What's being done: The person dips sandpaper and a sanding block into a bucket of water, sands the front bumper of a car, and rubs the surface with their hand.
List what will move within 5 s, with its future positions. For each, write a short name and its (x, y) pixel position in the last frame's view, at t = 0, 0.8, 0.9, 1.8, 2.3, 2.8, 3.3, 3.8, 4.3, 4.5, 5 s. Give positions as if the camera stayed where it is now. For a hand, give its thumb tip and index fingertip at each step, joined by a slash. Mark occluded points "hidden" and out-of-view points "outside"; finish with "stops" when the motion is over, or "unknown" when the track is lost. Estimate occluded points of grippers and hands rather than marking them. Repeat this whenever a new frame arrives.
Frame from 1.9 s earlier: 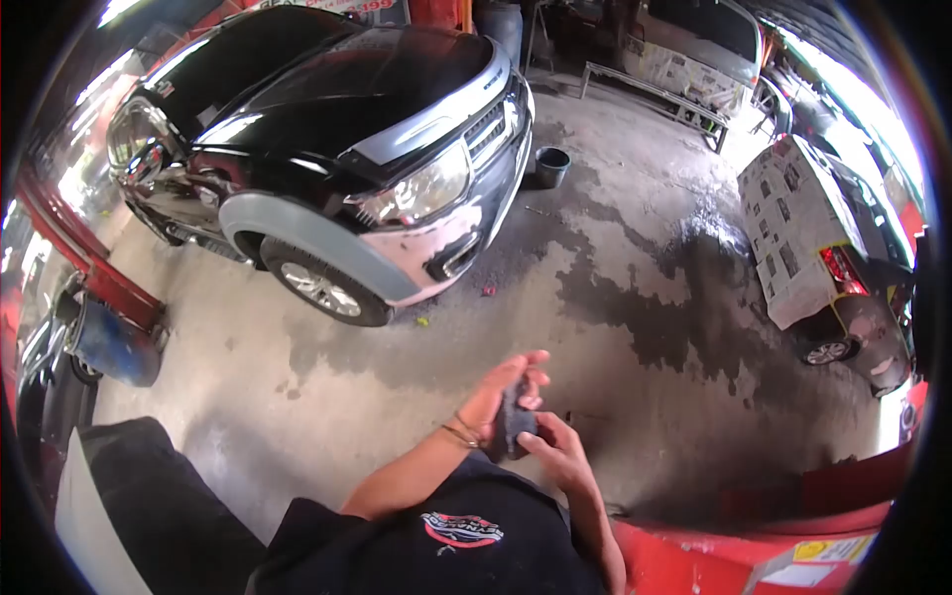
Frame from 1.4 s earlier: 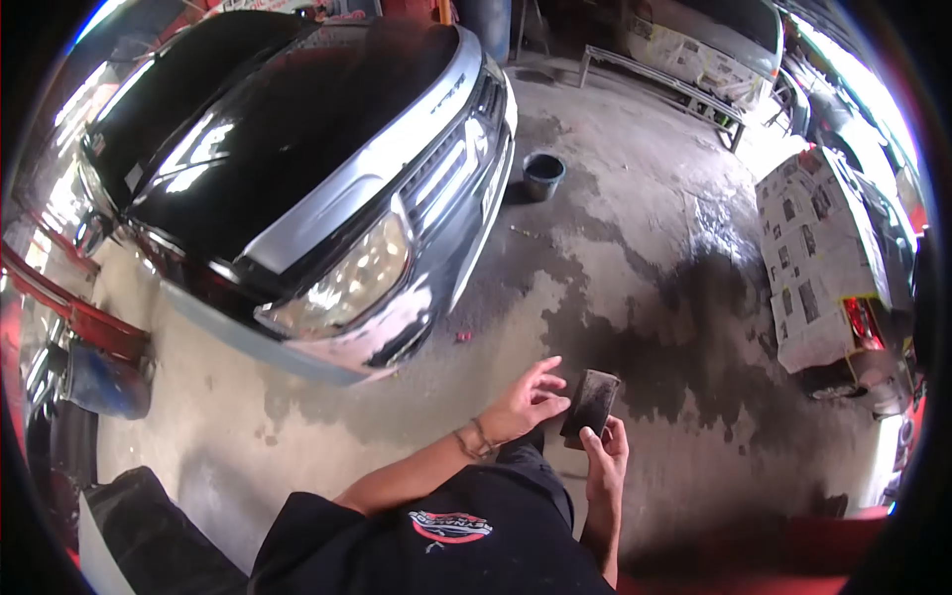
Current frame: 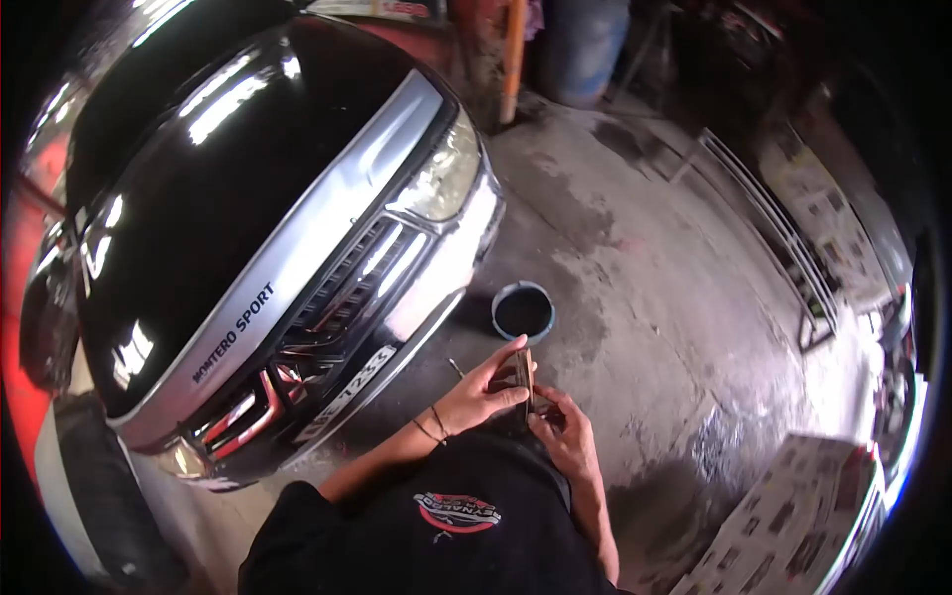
wooden sanding block faced with sandpaper: (525, 382) (535, 280) (532, 306) (582, 419) (602, 465) (550, 498) (487, 529) (418, 555) (259, 529) (256, 515) (258, 534)
left hand: (523, 395)/(522, 339) (537, 291)/(532, 261) (534, 315)/(525, 289) (584, 410)/(573, 414) (605, 459)/(597, 463) (661, 428)/(661, 429) (627, 474)/(628, 477) (427, 553)/(413, 555) (246, 528)/(253, 520) (233, 510)/(248, 499) (245, 532)/(260, 519)
right hand: (530, 419)/(538, 390) (572, 287)/(560, 278) (578, 284)/(567, 278) (593, 268)/(590, 266) (569, 277)/(562, 276) (530, 306)/(522, 304) (518, 336)/(518, 339) (439, 410)/(444, 406) (262, 538)/(251, 523) (258, 516)/(259, 504) (259, 543)/(263, 535)

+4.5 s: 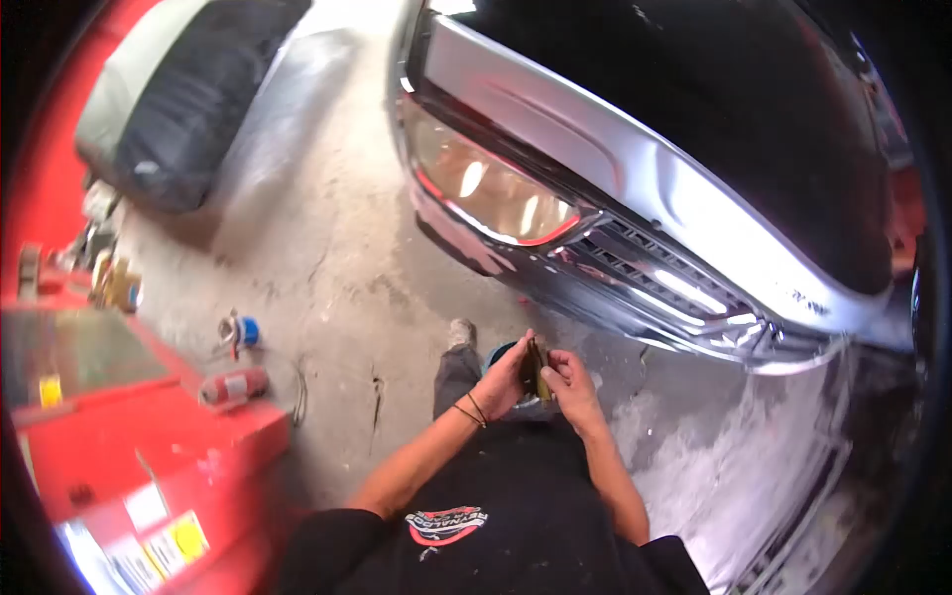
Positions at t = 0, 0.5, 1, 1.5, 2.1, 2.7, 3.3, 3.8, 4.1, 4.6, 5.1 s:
wooden sanding block faced with sandpaper: (537, 369) (523, 395) (463, 383) (449, 313) (481, 333) (476, 341) (471, 330) (472, 332) (476, 336) (475, 328) (474, 326)
blue-rimmed water bucket: (513, 372) (513, 372) (513, 372) (513, 372) (508, 368) (456, 334) stops
left hand: (521, 341)/(533, 334) (515, 385)/(530, 374) (472, 373)/(487, 364) (458, 310)/(466, 300) (488, 335)/(501, 328) (470, 337)/(479, 332) (475, 318)/(488, 322) (476, 322)/(493, 320) (478, 319)/(493, 323) (477, 308)/(493, 315) (472, 309)/(491, 312)
right hand: (540, 373)/(545, 356) (513, 407)/(525, 399) (511, 484)/(489, 462) (501, 348)/(508, 340) (472, 350)/(481, 350) (436, 341)/(442, 338) (467, 334)/(479, 332) (469, 336)/(483, 332) (473, 339)/(487, 334) (466, 334)/(482, 329) (464, 332)/(479, 326)

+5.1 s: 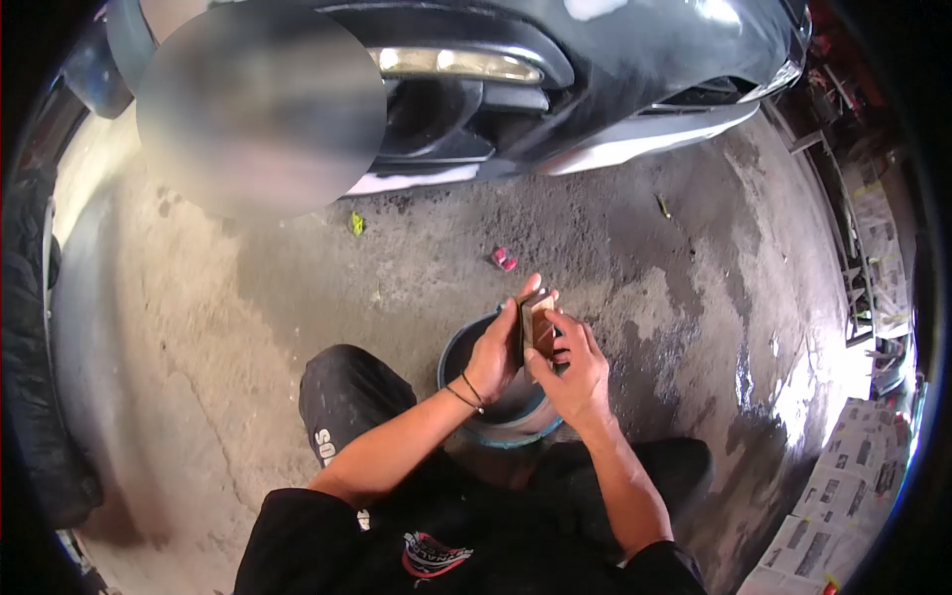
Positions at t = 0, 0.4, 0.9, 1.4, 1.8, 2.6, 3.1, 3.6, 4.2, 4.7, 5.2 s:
wooden sanding block faced with sandpaper: (540, 327) (547, 331) (671, 242) (707, 222) (585, 311) (683, 356) (677, 357) (668, 348) (698, 365) (687, 367) (587, 386)
folded dark sandpaper sheet: hidden hidden hidden hidden hidden hidden (499, 372) (508, 374) (511, 364) (513, 356) (500, 330)
left hand: (508, 300)/(534, 279) (525, 317)/(540, 287) (518, 307)/(506, 279) (506, 310)/(487, 313) (527, 329)/(534, 336) (497, 359)/(507, 345) (493, 357)/(521, 343) (494, 360)/(507, 352) (528, 372)/(524, 371) (506, 359)/(523, 349) (492, 332)/(504, 304)
right hand: (533, 355)/(553, 315) (530, 347)/(553, 318) (672, 246)/(694, 164) (806, 198)/(701, 98) (576, 330)/(595, 275) (665, 369)/(697, 333) (661, 368)/(692, 331) (653, 362)/(681, 324) (680, 377)/(716, 343) (669, 382)/(702, 348) (578, 397)/(592, 358)

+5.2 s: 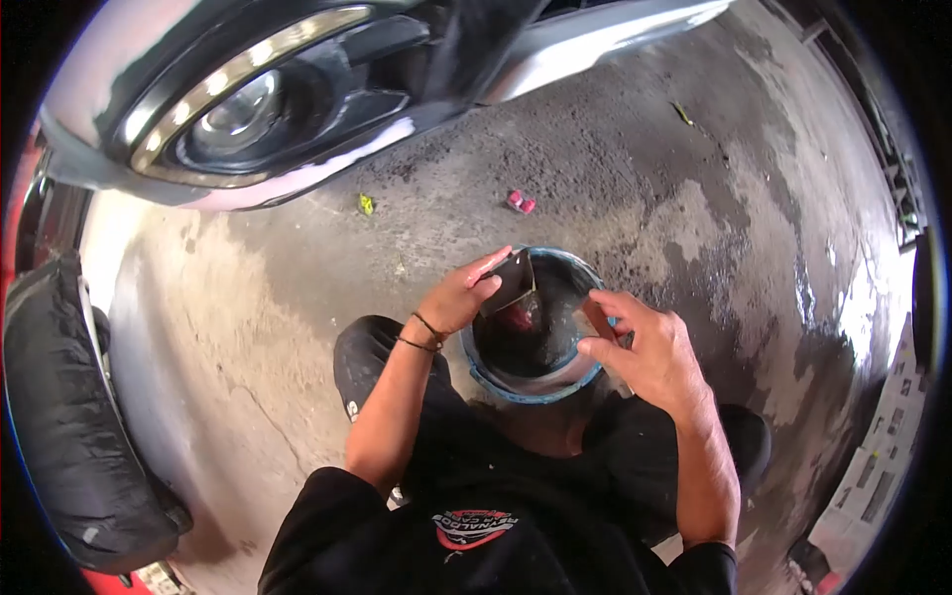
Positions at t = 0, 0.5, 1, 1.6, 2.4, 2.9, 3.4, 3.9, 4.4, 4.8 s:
wooden sanding block faced with sandpaper: (601, 330) (557, 286) (579, 273) (566, 259) (540, 267) (536, 268) (538, 277) (528, 260) (570, 281) (539, 349)
folded dark sandpaper sheet: (509, 280) (538, 287) (533, 266) (547, 276) (522, 279) (526, 282) (527, 290) (521, 268) hidden hidden
left hand: (499, 284)/(509, 250) (533, 271)/(555, 263) (488, 245)/(549, 241) (520, 256)/(551, 254) (502, 234)/(533, 247) (503, 248)/(539, 236) (501, 255)/(537, 239) (508, 259)/(522, 230) (556, 264)/(568, 232) (518, 252)/(502, 241)
right hand: (590, 344)/(602, 296) (553, 286)/(550, 242) (576, 246)/(574, 220) (552, 270)/(561, 222) (531, 283)/(542, 245) (525, 281)/(529, 238) (524, 270)/(542, 239) (524, 276)/(531, 247) (567, 296)/(576, 273) (537, 361)/(542, 336)

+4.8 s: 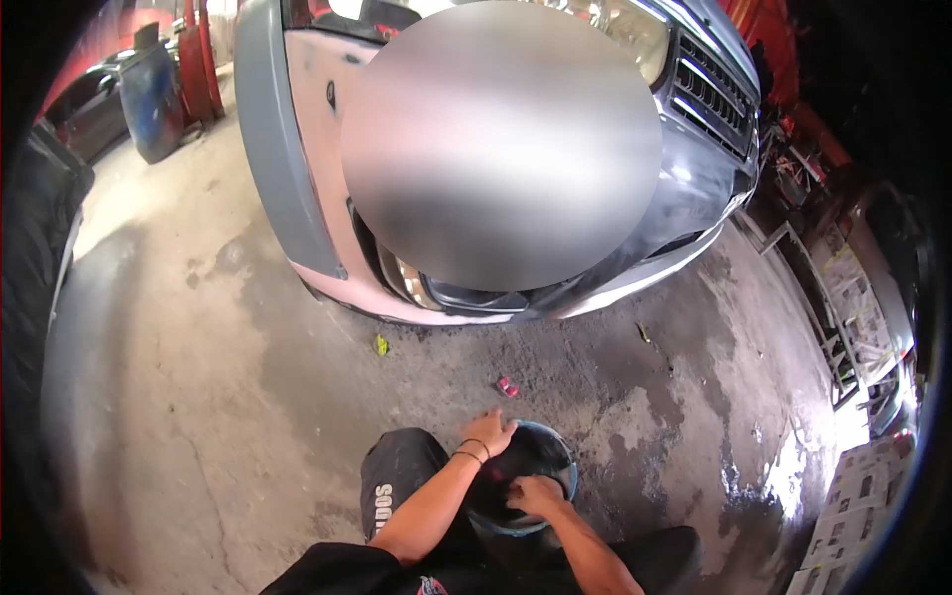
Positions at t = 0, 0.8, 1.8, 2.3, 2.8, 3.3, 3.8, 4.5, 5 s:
wooden sanding block faced with sandpaper: (513, 495) (643, 162) (672, 183) (639, 164) (641, 161) (655, 181) (665, 175) (617, 156) (626, 161)
folded dark sandpaper sheet: hidden (616, 153) (654, 178) (617, 165) (617, 158) (636, 173) (648, 167) (602, 145) (611, 148)
left hand: (517, 419)/(502, 410) (511, 427)/(485, 432) (498, 445)/(480, 429) (499, 444)/(475, 432) (497, 436)/(475, 433) (497, 442)/(483, 432) (487, 434)/(479, 422) (471, 448)/(465, 442) (472, 445)/(462, 434)
right hand: (511, 503)/(516, 486) (648, 199)/(649, 143) (667, 201)/(667, 157) (644, 191)/(641, 144) (645, 189)/(643, 140) (653, 201)/(653, 155) (652, 195)/(668, 154) (602, 158)/(626, 144) (608, 162)/(629, 143)

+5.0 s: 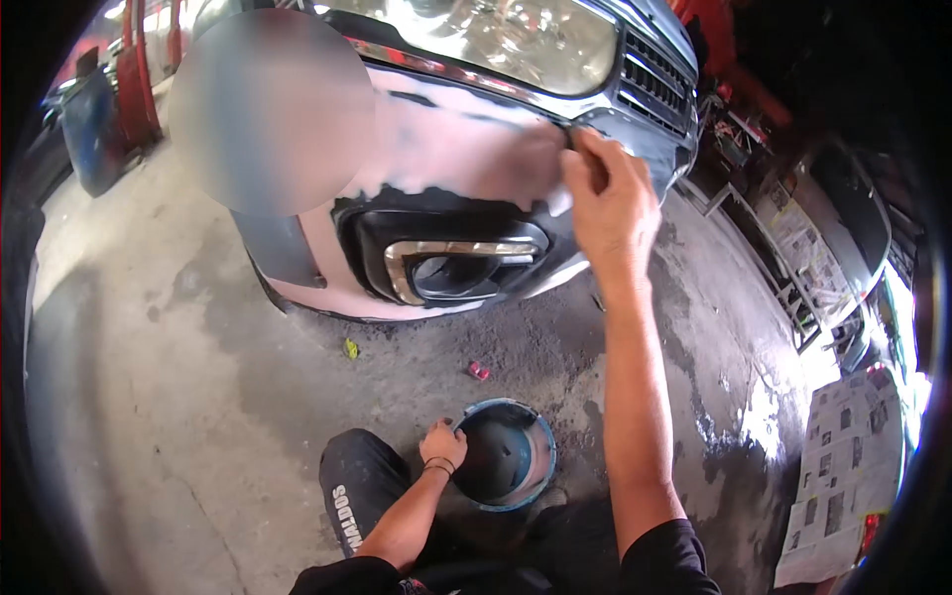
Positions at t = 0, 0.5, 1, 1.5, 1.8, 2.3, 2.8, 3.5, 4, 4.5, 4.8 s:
wooden sanding block faced with sandpaper: (585, 156) (581, 154) (550, 156) (519, 358) (507, 412) (510, 135) (480, 113) (563, 149) (592, 335) (539, 420) (518, 427)
folded dark sandpaper sheet: (571, 146) (565, 144) (532, 150) (517, 140) (507, 134) (490, 123) (458, 104) (551, 136) (579, 325) (530, 423) (511, 429)
left hand: (458, 430)/(447, 422) (459, 429)/(451, 422) (463, 429)/(447, 418) (456, 417)/(445, 416) (458, 416)/(448, 416) (456, 416)/(446, 417) (457, 417)/(448, 416) (479, 410)/(467, 398) (543, 193)/(562, 135) (570, 189)/(595, 148) (523, 181)/(547, 135)
right hand: (569, 158)/(586, 140) (563, 154)/(580, 137) (540, 175)/(554, 147) (482, 482)/(490, 474) (508, 416)/(506, 403) (504, 142)/(533, 112) (488, 124)/(505, 96) (565, 154)/(575, 138) (586, 339)/(593, 314) (537, 433)/(536, 414) (518, 439)/(517, 422)

